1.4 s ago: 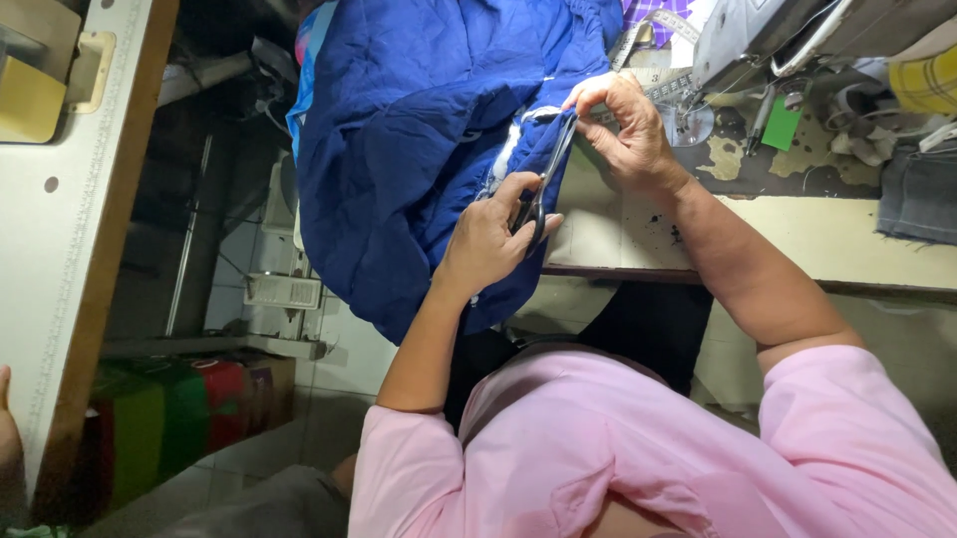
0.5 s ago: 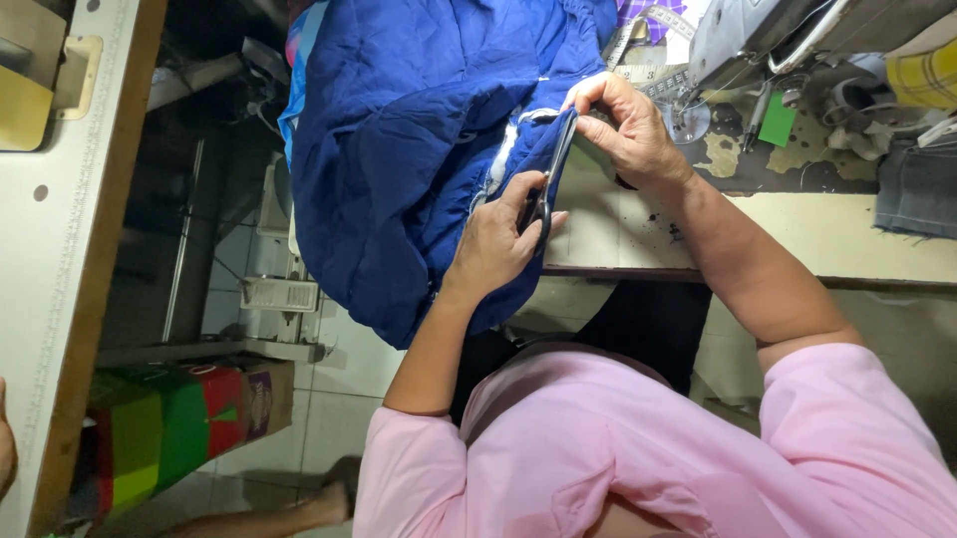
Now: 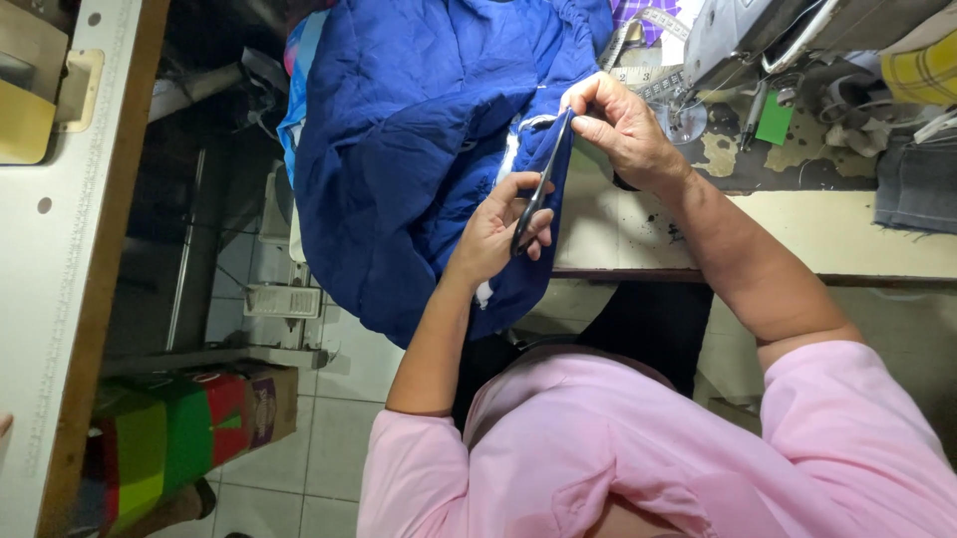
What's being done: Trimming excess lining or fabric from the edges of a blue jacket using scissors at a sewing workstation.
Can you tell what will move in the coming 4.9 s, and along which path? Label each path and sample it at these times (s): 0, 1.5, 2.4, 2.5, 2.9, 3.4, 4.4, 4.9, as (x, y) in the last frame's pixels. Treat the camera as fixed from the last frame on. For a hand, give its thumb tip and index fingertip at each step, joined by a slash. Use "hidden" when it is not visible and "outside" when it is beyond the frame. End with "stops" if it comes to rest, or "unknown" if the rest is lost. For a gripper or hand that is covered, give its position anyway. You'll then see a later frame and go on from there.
black-handled scissors: (541, 182) (548, 184) (548, 183) (547, 184) (548, 186) (546, 188) (543, 190) (548, 149)
left hand: (549, 215)/(548, 187) (550, 219)/(550, 189) (555, 224)/(548, 194) (553, 226)/(543, 187) (558, 224)/(545, 187) (540, 221)/(552, 196) (532, 229)/(541, 197) (545, 168)/(565, 167)
right hand: (574, 120)/(576, 116) (579, 119)/(583, 118) (576, 119)/(578, 119) (576, 121)/(577, 120) (579, 120)/(578, 120) (579, 125)/(582, 120) (577, 126)/(576, 126) (584, 91)/(585, 89)

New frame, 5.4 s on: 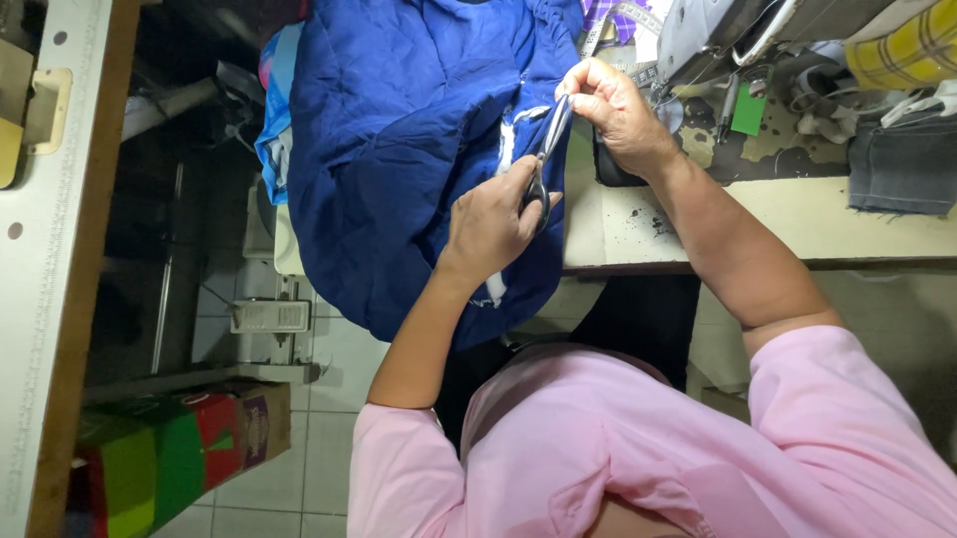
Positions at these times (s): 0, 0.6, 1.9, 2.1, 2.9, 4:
black-handled scissors: (538, 163) (534, 168) (536, 169) (535, 173) (524, 183) (508, 150)
left hand: (553, 198)/(533, 178) (547, 204)/(540, 183) (543, 204)/(535, 176) (543, 207)/(535, 182) (531, 218)/(533, 209) (537, 160)/(512, 133)
right hand: (564, 101)/(567, 97) (561, 105)/(563, 103) (556, 105)/(560, 101) (558, 109)/(562, 105) (554, 118)/(553, 118) (550, 158)/(551, 151)

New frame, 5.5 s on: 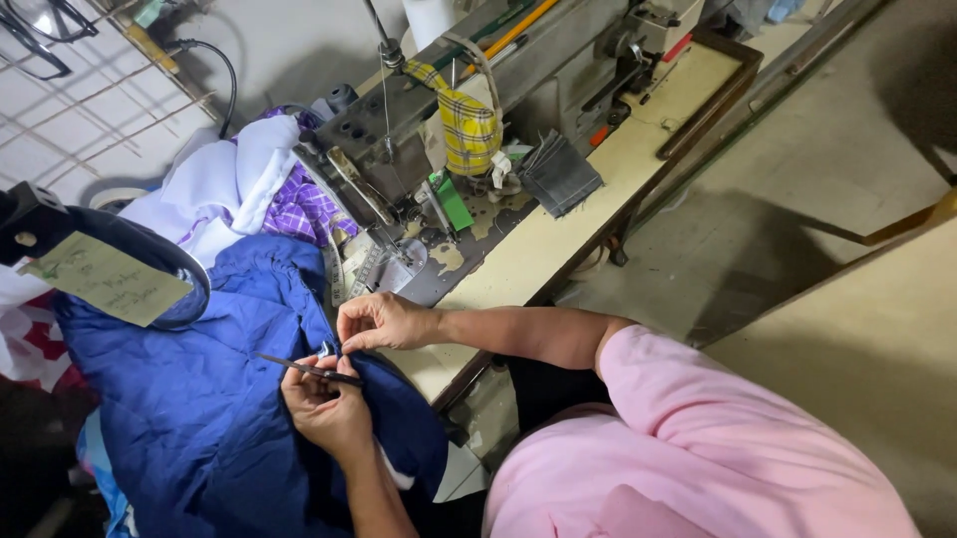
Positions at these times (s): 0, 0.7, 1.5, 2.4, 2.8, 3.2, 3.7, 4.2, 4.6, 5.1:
black-handled scissors: (313, 371) (258, 356) (252, 360) (278, 368) (270, 361) (268, 357) (334, 399) (329, 407) stops
blue quilted jacket: (239, 400) (245, 433) (244, 448) (247, 456) (249, 449) stops
left hand: (341, 359)/(313, 361) (300, 345)/(265, 349) (299, 351)/(270, 357) (318, 363)/(281, 367) (310, 358)/(280, 360) (312, 353)/(282, 356) (365, 409)/(347, 403) (333, 418)/(360, 408) stops
right hand: (341, 351)/(345, 345) (311, 335)/(316, 334) (299, 357)/(305, 352) (296, 355)/(295, 359) (308, 347)/(300, 350) (317, 349)/(307, 339) (317, 357)/(302, 343) stops

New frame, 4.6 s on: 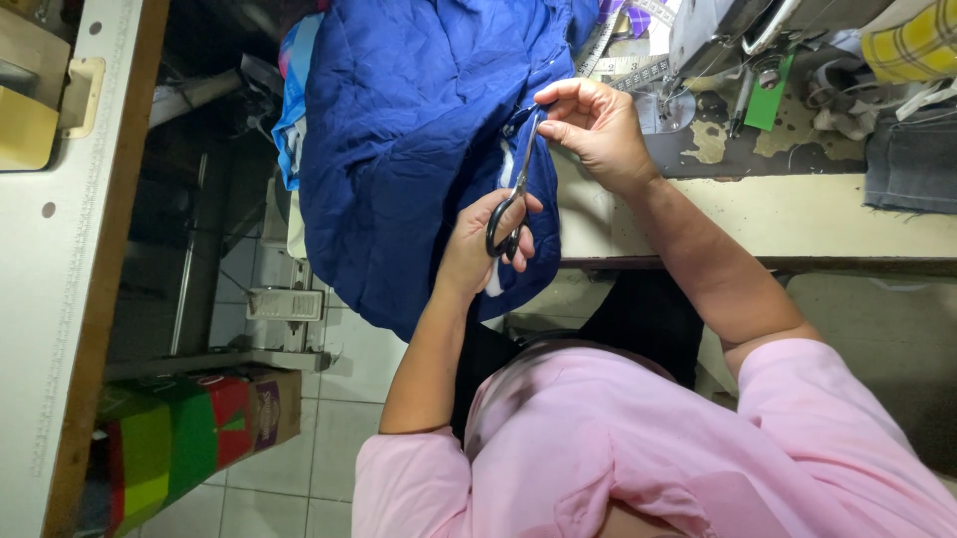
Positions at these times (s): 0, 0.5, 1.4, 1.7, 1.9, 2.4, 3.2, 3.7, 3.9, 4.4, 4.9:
left hand: (522, 198)/(538, 211) (526, 199)/(538, 209) (546, 223)/(528, 213) (547, 223)/(530, 204) (544, 221)/(530, 207) (525, 207)/(533, 202) (545, 218)/(528, 199) (522, 210)/(526, 200) (510, 203)/(523, 197) (546, 218)/(533, 200) (550, 220)/(537, 202)
right hand: (535, 127)/(538, 99) (536, 127)/(538, 100) (543, 129)/(536, 103) (542, 126)/(534, 106) (543, 124)/(534, 105) (539, 120)/(535, 103) (541, 116)/(546, 107) (546, 110)/(548, 109) (543, 107)/(546, 110) (550, 107)/(554, 113) (553, 108)/(554, 115)

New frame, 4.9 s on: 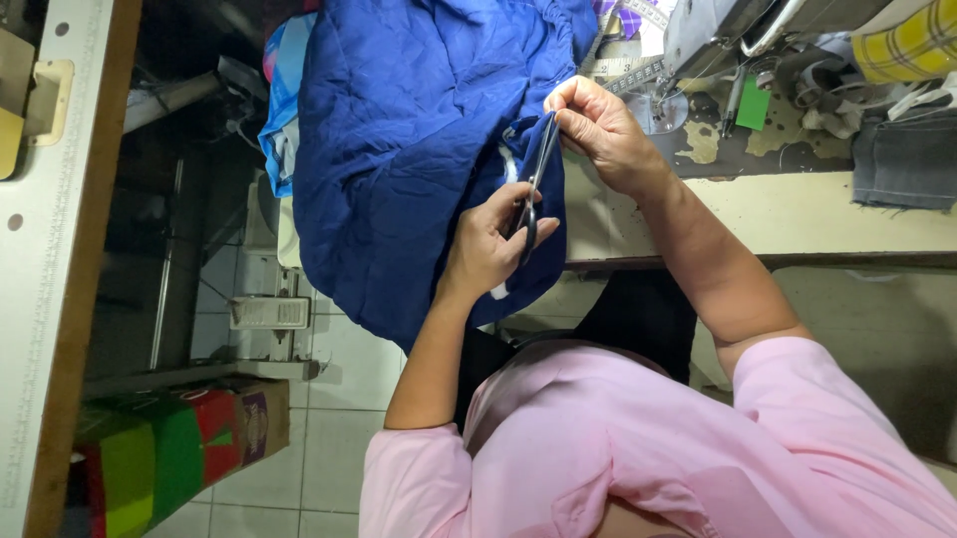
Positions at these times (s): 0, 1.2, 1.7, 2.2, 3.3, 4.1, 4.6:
left hand: (552, 224)/(538, 206) (564, 223)/(545, 199) (548, 221)/(542, 205) (505, 209)/(538, 210) (536, 214)/(540, 205) (535, 214)/(539, 204) (541, 206)/(544, 197)

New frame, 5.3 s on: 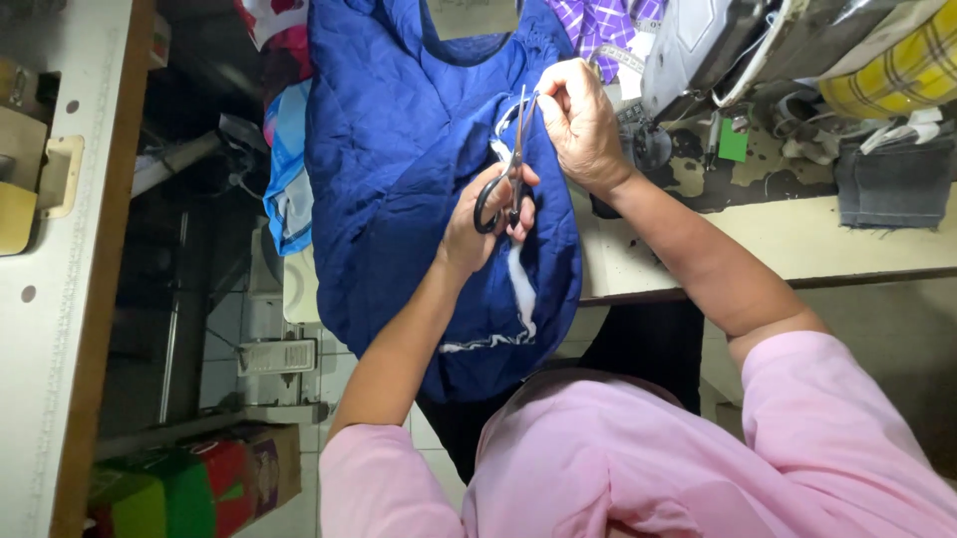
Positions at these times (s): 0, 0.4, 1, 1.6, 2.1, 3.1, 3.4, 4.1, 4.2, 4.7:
blue quilted jacket: (440, 197) (430, 192) (421, 170) stops
left hand: (506, 181)/(534, 183) (501, 177)/(520, 176) (545, 205)/(525, 181) (535, 208)/(531, 191) (514, 198)/(525, 193) (520, 202)/(532, 191) (538, 211)/(529, 190) (524, 202)/(527, 190) (519, 198)/(528, 189) (498, 177)/(526, 185)

